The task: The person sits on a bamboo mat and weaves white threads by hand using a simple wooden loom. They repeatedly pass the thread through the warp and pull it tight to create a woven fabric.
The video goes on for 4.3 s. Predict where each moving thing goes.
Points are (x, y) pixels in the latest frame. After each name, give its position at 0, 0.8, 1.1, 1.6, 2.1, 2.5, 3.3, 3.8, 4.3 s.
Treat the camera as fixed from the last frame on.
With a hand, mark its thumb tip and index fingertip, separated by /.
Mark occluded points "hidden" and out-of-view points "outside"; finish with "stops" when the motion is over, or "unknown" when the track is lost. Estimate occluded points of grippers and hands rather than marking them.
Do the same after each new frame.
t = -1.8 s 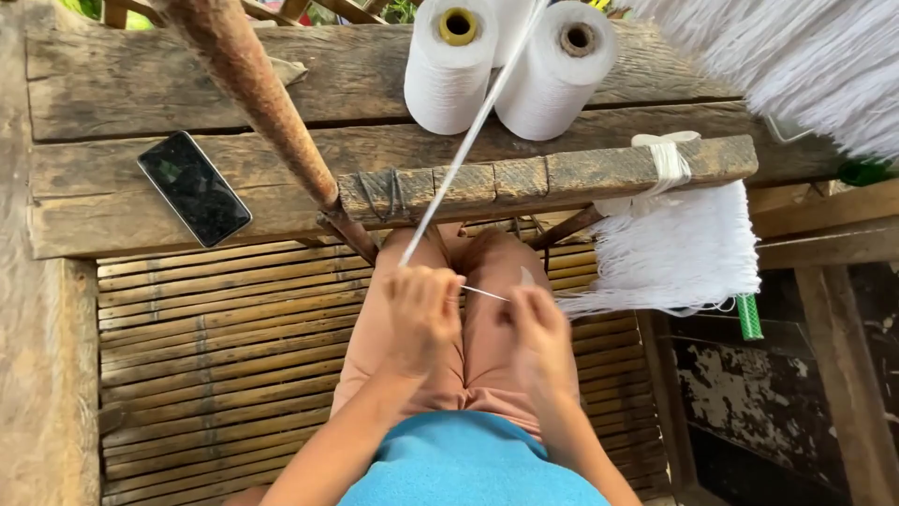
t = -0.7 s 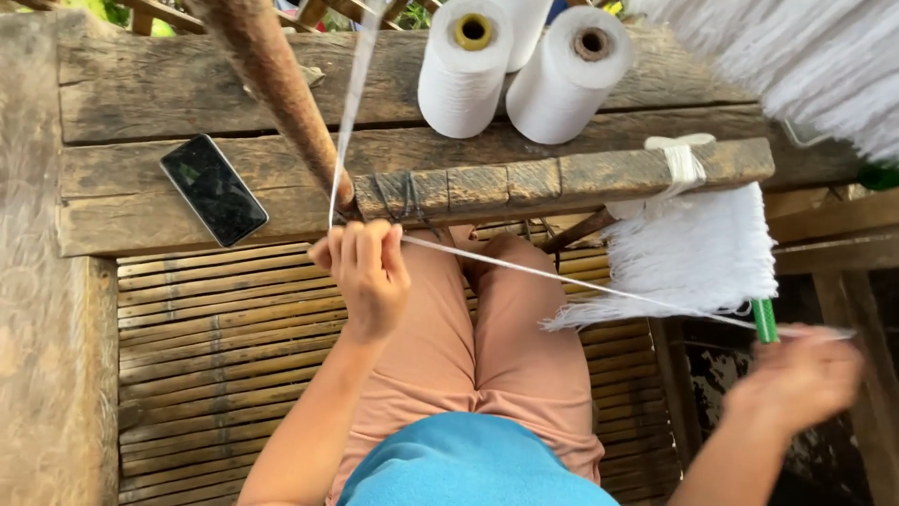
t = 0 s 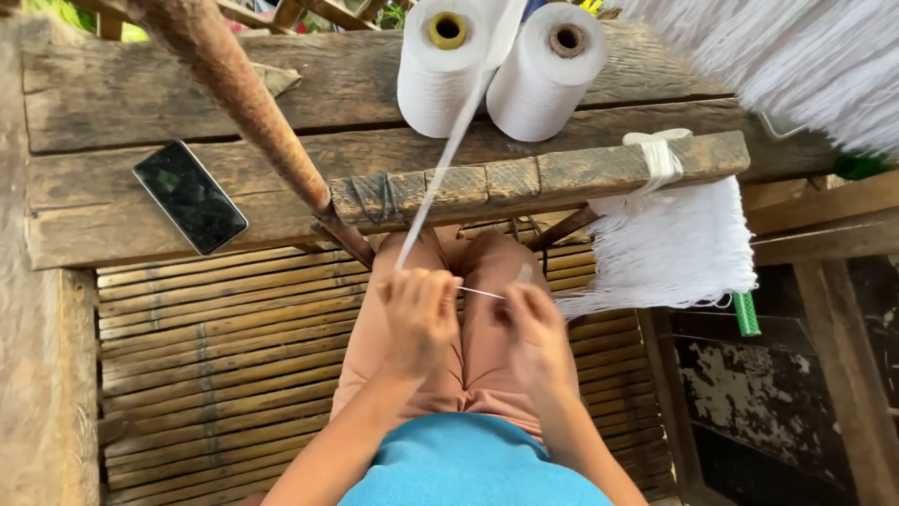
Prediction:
white multi-strand thread: (414, 236) (442, 226) (409, 261) (397, 188) (397, 271) (396, 166) (383, 235) (429, 270) (417, 220)
left hand: (448, 278)/(445, 287) (492, 270)/(479, 277) (395, 253)/(390, 259) (461, 211)/(446, 230) (377, 265)/(376, 270) (465, 195)/(446, 208) (458, 290)/(450, 302) (484, 327)/(473, 340) (409, 207)/(407, 222)
right hand: (519, 290)/(515, 290) (490, 265)/(482, 263) (785, 346)/(789, 353) (477, 249)/(467, 246) (841, 359)/(834, 370) (508, 245)/(500, 242) (455, 297)/(439, 286) (492, 327)/(489, 332) unknown

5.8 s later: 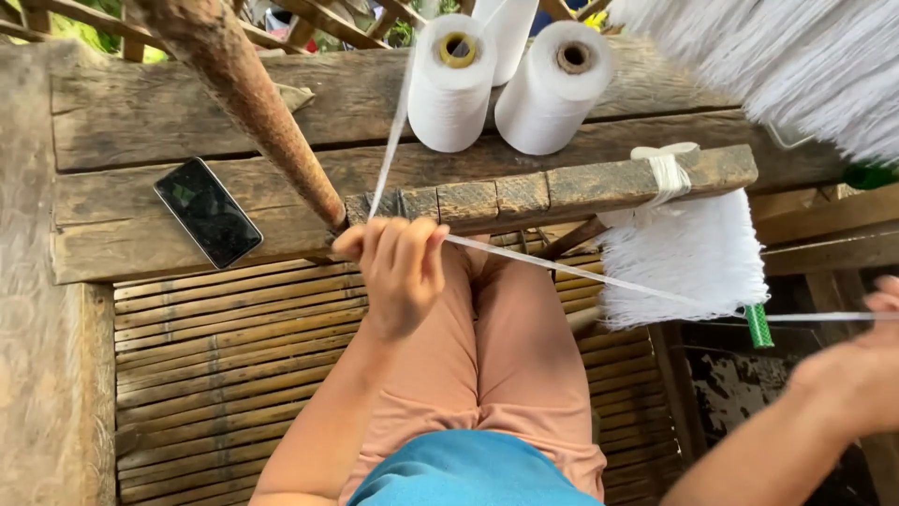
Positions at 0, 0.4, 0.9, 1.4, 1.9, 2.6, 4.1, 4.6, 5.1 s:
white multi-strand thread: (454, 239) (421, 180) (417, 240) (433, 219) (455, 213) (312, 219) (418, 245) (454, 204) (431, 238)
left hand: (438, 228)/(433, 234) (476, 212)/(468, 224) (402, 228)/(399, 236) (483, 255)/(471, 266) (442, 204)/(432, 211) (410, 250)/(411, 259) (473, 277)/(464, 285) (442, 192)/(430, 202) (466, 277)/(460, 284)

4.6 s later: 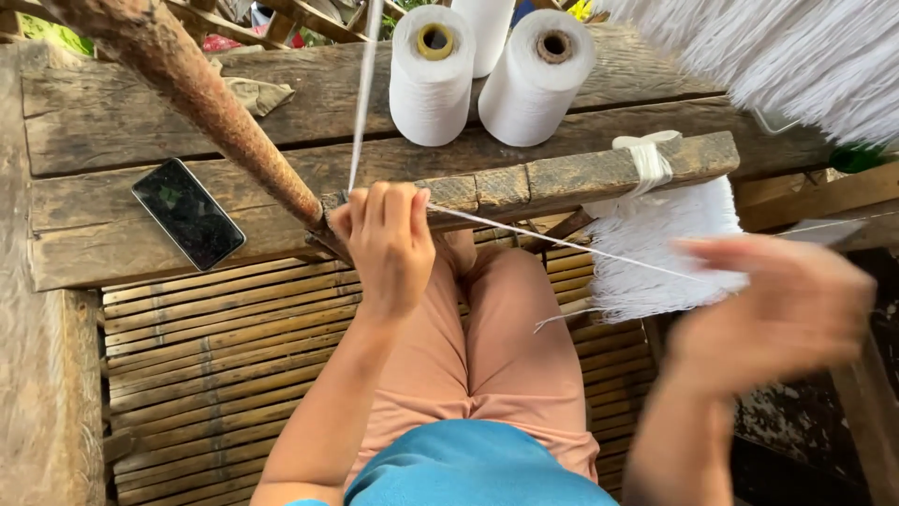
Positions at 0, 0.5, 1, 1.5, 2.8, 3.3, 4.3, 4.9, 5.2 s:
white multi-strand thread: (437, 209) (418, 241) (450, 186) (400, 263) (427, 282) (395, 144) (379, 158) (418, 216) (394, 136)
left hand: (424, 198)/(414, 207) (452, 280)/(447, 287) (440, 166)/(428, 189) (387, 253)/(386, 264) (420, 270)/(418, 280) (456, 170)/(439, 191) (443, 192)/(433, 205) (404, 206)/(399, 216) (456, 161)/(449, 184)
right hand: (810, 282)/(739, 258) (507, 302)/(505, 293) (579, 221)/(560, 207) (661, 328)/(652, 318) (674, 319)/(687, 320) (509, 228)/(504, 228) (508, 231)/(500, 232) (887, 266)/(852, 273) (523, 215)/(512, 210)

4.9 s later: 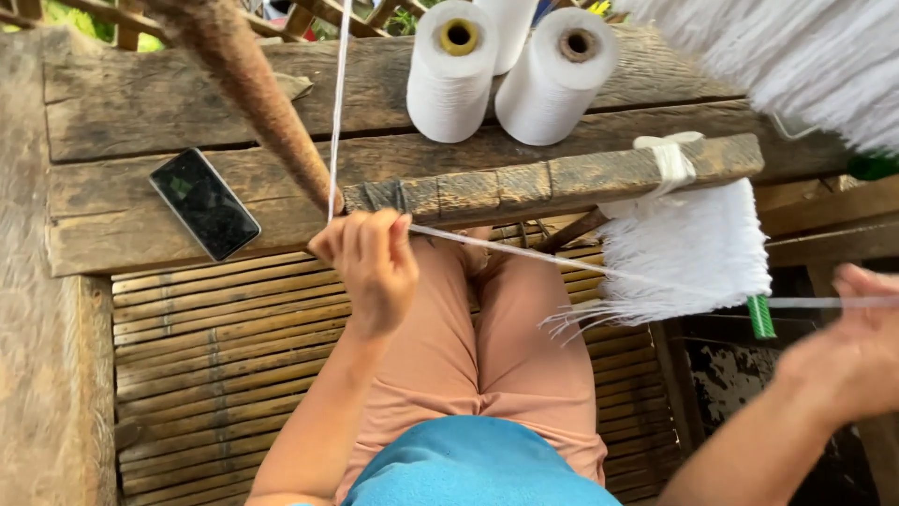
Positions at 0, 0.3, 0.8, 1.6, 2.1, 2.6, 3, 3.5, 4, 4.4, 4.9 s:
white multi-strand thread: (419, 229) (396, 149) (386, 242) (397, 264) (409, 186) (400, 249) (409, 200) (422, 223) (418, 238) (442, 201) (421, 230)
left hand: (404, 220)/(399, 228) (458, 175)/(451, 198) (372, 234)/(371, 243) (382, 254)/(378, 261) (470, 213)/(459, 227) (384, 241)/(381, 249) (462, 225)/(458, 240) (406, 213)/(402, 221) (460, 265)/(453, 272) (428, 187)/(418, 196) (467, 257)/(458, 265)
right hand: (894, 296)/(858, 301) (525, 229)/(514, 222) (822, 324)/(815, 317) (724, 323)/(730, 337) (492, 240)/(489, 238) (858, 322)/(846, 334) (495, 247)/(490, 247) (889, 307)/(837, 279) (495, 275)/(492, 270) (849, 273)/(815, 259) (506, 266)/(503, 263)

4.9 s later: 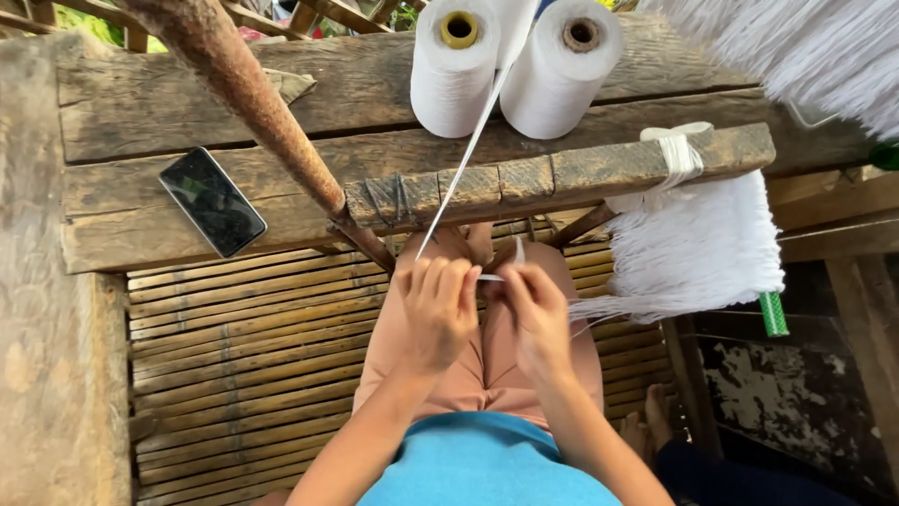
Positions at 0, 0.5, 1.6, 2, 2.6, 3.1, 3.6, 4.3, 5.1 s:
white multi-strand thread: (427, 236) (465, 197) (408, 163) (451, 260) (403, 153) (407, 253) (412, 166) (457, 214) (422, 266)
left hand: (471, 264)/(462, 272) (453, 177)/(442, 195) (471, 190)/(457, 208) (485, 299)/(476, 308) (470, 180)/(452, 199) (393, 243)/(392, 253) (471, 189)/(467, 204) (445, 202)/(434, 215) (410, 256)/(405, 260)
right hand: (511, 271)/(509, 268) (721, 270)/(679, 253) (512, 234)/(509, 236) (548, 308)/(543, 310) (535, 233)/(526, 231) (748, 335)/(745, 341) (512, 235)/(503, 223) (835, 315)/(761, 265) (873, 348)/(879, 361)

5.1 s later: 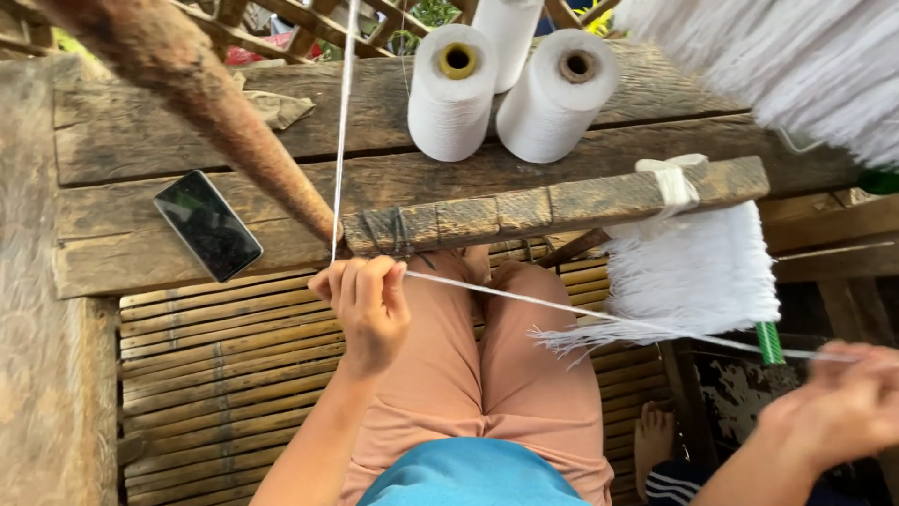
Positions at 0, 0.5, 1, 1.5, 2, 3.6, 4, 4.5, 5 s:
white multi-strand thread: (413, 274) (429, 225) (436, 223) (375, 250) (437, 219) (382, 151) (405, 209) (425, 258) (459, 216)
left hand: (401, 265)/(396, 268) (479, 258)/(469, 270) (418, 223)/(413, 232) (359, 238)/(360, 245) (424, 206)/(414, 218) (447, 170)/(434, 192) (462, 243)/(459, 264) (470, 308)/(469, 320) (450, 196)/(434, 210)
right hand: (851, 347)/(856, 360) (496, 267)/(483, 261) outside/(862, 323) (702, 327)/(694, 332) (876, 307)/(860, 296) outside (490, 299)/(468, 311) (592, 330)/(594, 328) (786, 333)/(642, 250)

